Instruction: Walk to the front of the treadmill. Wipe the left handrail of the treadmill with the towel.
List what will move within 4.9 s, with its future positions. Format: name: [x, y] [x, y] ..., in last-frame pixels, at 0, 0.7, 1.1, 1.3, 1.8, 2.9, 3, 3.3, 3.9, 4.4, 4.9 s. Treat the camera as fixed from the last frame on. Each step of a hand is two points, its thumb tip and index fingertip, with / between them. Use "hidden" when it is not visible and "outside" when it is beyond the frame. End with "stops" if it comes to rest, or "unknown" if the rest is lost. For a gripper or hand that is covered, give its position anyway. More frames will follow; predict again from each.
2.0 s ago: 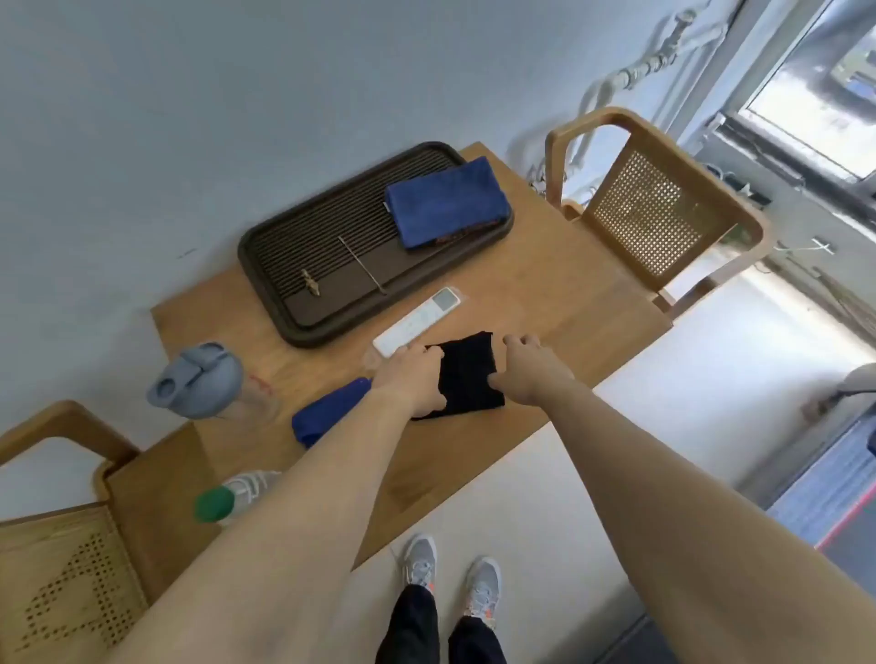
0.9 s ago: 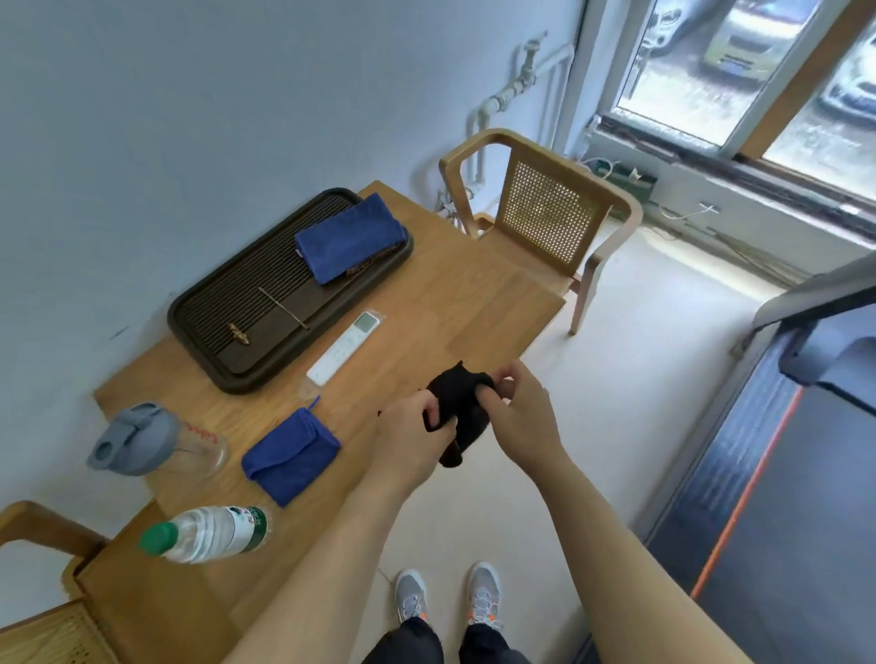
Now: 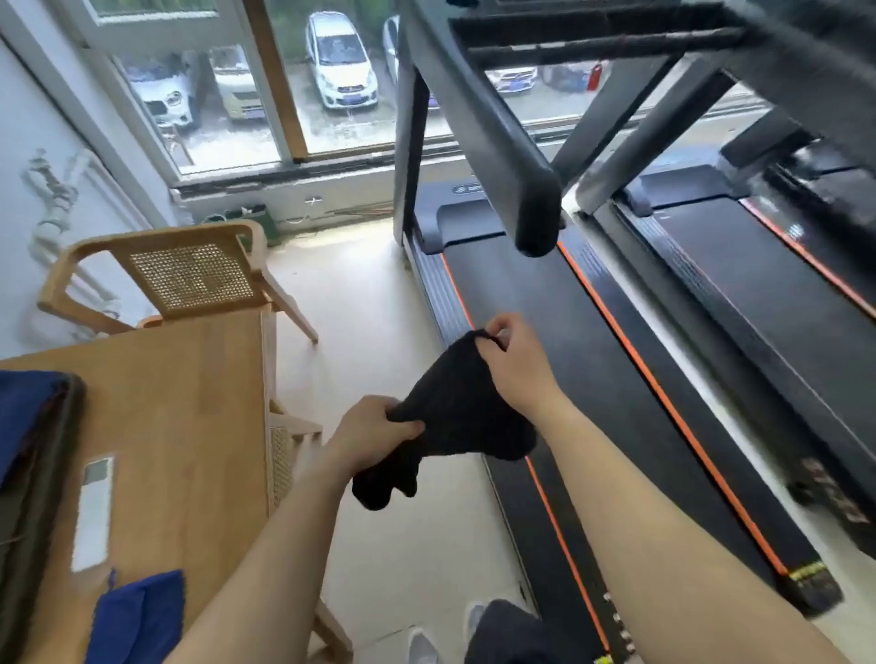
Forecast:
black towel: [452, 413] [730, 440] [852, 429] [875, 408] [782, 303] [591, 59] [565, 68] [520, 95] [481, 110] [494, 115] [481, 99]
left hand: [419, 425]/[412, 434] [706, 409]/[716, 420] [828, 393]/[800, 391] [842, 372]/[828, 371] [757, 270]/[759, 274] [541, 44]/[560, 30] [502, 22]/[525, 22] [489, 71]/[473, 66] [464, 74]/[468, 101] [506, 101]/[490, 97] [483, 61]/[475, 85]
right hand: [479, 335]/[483, 333] [772, 375]/[766, 368] outside outside [792, 233]/[790, 228] [598, 40]/[579, 20] [577, 48]/[548, 35] [543, 97]/[520, 86] [488, 84]/[489, 93] [503, 109]/[500, 118] [478, 68]/[478, 87]

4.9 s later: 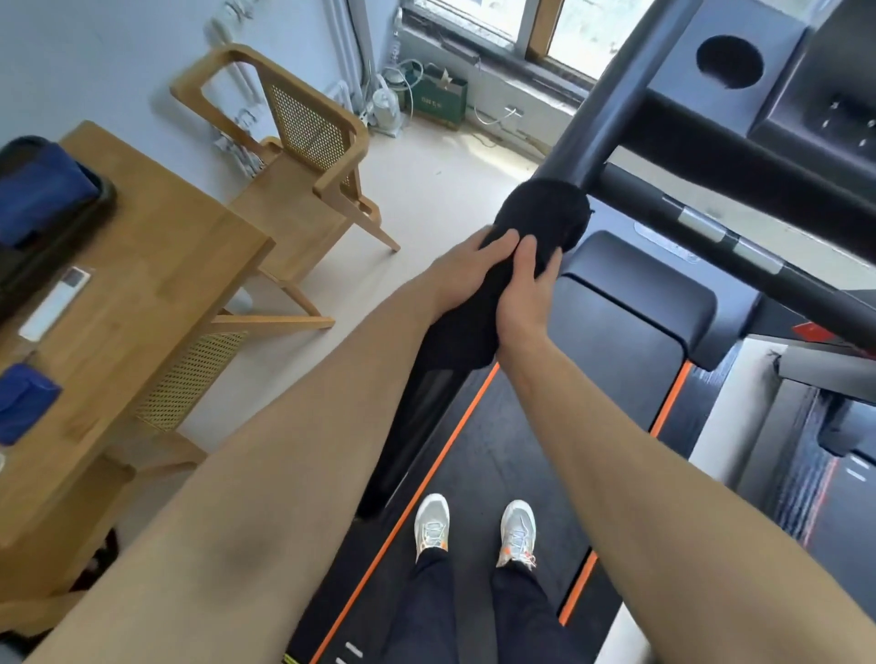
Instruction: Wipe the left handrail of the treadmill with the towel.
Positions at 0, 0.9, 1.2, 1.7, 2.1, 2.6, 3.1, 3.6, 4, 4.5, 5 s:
black towel: [500, 274] [384, 439] [384, 423] [379, 442] [360, 463] [386, 467] [403, 432] [478, 311] [538, 220] [496, 270] [592, 126]
left hand: [523, 241]/[522, 244] [351, 424]/[366, 450] [337, 478]/[357, 477] [369, 540]/[341, 497] [329, 444]/[356, 474] [367, 445]/[375, 402] [392, 398]/[403, 367] [487, 246]/[483, 264] [560, 137]/[546, 167] [491, 229]/[507, 266] [581, 119]/[597, 111]
right hand: [526, 236]/[550, 238] [351, 405]/[383, 428] [334, 459]/[358, 458] [402, 454]/[360, 444] [323, 510]/[339, 448] [327, 540]/[398, 493] [392, 454]/[445, 415] [501, 286]/[518, 280] [574, 182]/[583, 198] [498, 254]/[560, 228] [587, 96]/[627, 65]

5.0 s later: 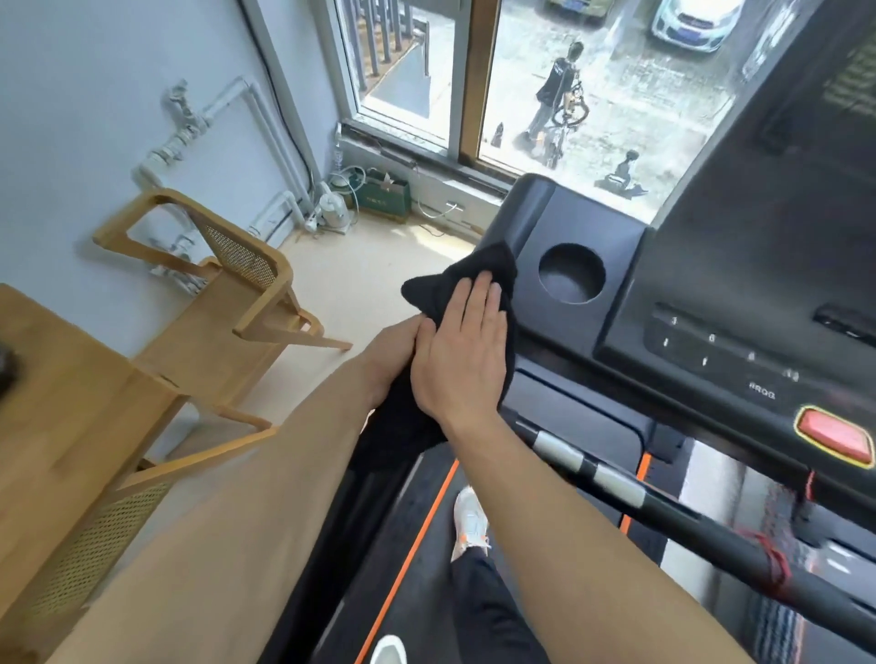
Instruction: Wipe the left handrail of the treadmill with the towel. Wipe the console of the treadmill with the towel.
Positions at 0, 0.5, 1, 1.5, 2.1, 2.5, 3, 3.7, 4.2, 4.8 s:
black towel: [438, 349] [521, 222] [544, 240] [550, 246] [542, 253] [537, 288] [543, 285] [553, 291] [556, 283] [561, 280]
left hand: [429, 340]/[434, 345] [518, 196]/[530, 196] [545, 219]/[535, 199] [541, 249]/[526, 243] [536, 255]/[549, 234] [527, 293]/[539, 267] [518, 297]/[530, 282] [547, 258]/[543, 244] [542, 255]/[532, 253] [560, 244]/[567, 231]
right hand: [430, 320]/[470, 282] [525, 170]/[536, 180] [561, 234]/[611, 210] [556, 254]/[595, 228] [541, 273]/[543, 270] [564, 301]/[576, 317] [566, 282]/[557, 262] [600, 275]/[606, 243] [575, 224]/[567, 228] [617, 266]/[621, 265]

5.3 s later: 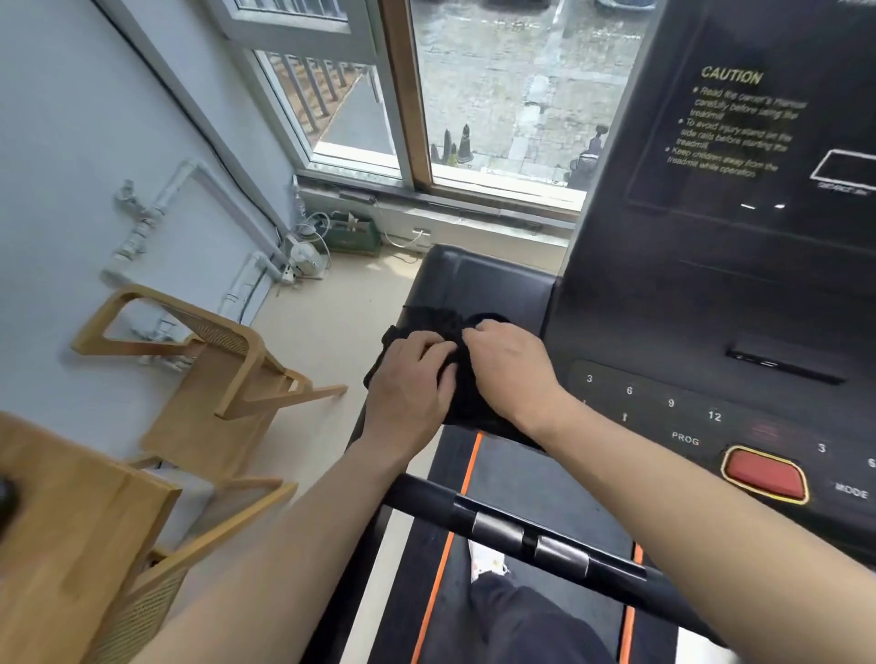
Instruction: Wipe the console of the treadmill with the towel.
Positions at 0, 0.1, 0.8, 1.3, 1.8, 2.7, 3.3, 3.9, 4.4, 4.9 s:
black towel: [449, 363] [450, 362] [470, 349] [458, 381] [488, 366] [474, 386] [489, 355] [435, 368] [510, 403] [484, 398]
left hand: [445, 367]/[447, 350] [448, 373]/[454, 352] [479, 360]/[478, 358] [423, 391]/[412, 377] [485, 387]/[476, 349] [456, 410]/[441, 363] [473, 377]/[457, 333] [407, 428]/[407, 369] [496, 429]/[491, 364] [454, 424]/[452, 350]
right hand: [484, 345]/[475, 347] [490, 362]/[481, 365] [504, 373]/[505, 382] [516, 400]/[508, 385] [483, 433]/[518, 383] [477, 436]/[517, 395] [489, 388]/[531, 344] [455, 403]/[449, 363] [551, 450]/[525, 409] [511, 429]/[489, 383]

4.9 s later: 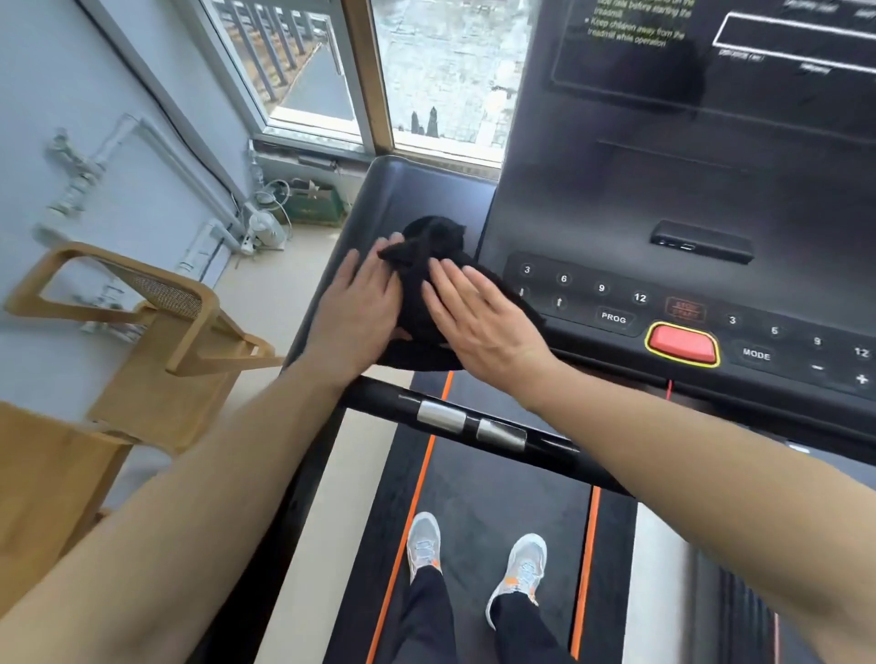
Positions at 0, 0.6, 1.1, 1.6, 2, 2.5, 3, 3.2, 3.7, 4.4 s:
black towel: [427, 294] [563, 320] [568, 253] [546, 252] [606, 238] [609, 249] [669, 281] [760, 310] [586, 274] [804, 292]
left hand: [401, 328]/[396, 251] [537, 375]/[525, 299] [555, 268]/[534, 215] [534, 274]/[524, 231] [608, 259]/[579, 204] [591, 276]/[582, 236] [664, 315]/[632, 260] [760, 350]/[728, 291] [573, 302]/[546, 266] [789, 308]/[790, 247]
right hand: [452, 318]/[430, 272] [603, 370]/[606, 314] [560, 284]/[592, 233] [538, 291]/[563, 237] [610, 268]/[623, 201] [597, 291]/[618, 249] [668, 331]/[665, 265] [740, 365]/[754, 295] [577, 314]/[584, 267] [796, 315]/[798, 264]

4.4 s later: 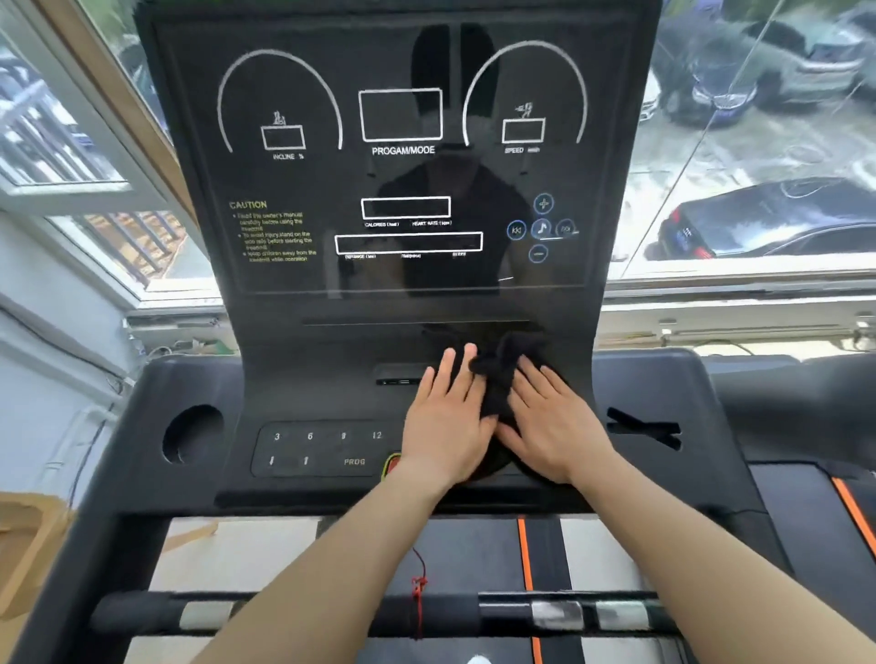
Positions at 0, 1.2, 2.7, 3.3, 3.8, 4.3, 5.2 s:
black towel: [500, 394] [561, 383] [413, 454] [553, 457] [266, 446] [262, 503] [291, 490]
left hand: [492, 412]/[482, 360] [551, 398]/[553, 345] [400, 517]/[386, 460] [517, 491]/[527, 439] [237, 496]/[233, 450] [250, 560]/[234, 544] [295, 531]/[286, 506]
right hand: [493, 418]/[496, 371] [554, 404]/[566, 358] [428, 504]/[424, 457] [561, 499]/[561, 449] [260, 493]/[268, 435] [302, 532]/[277, 513] [343, 530]/[314, 501]

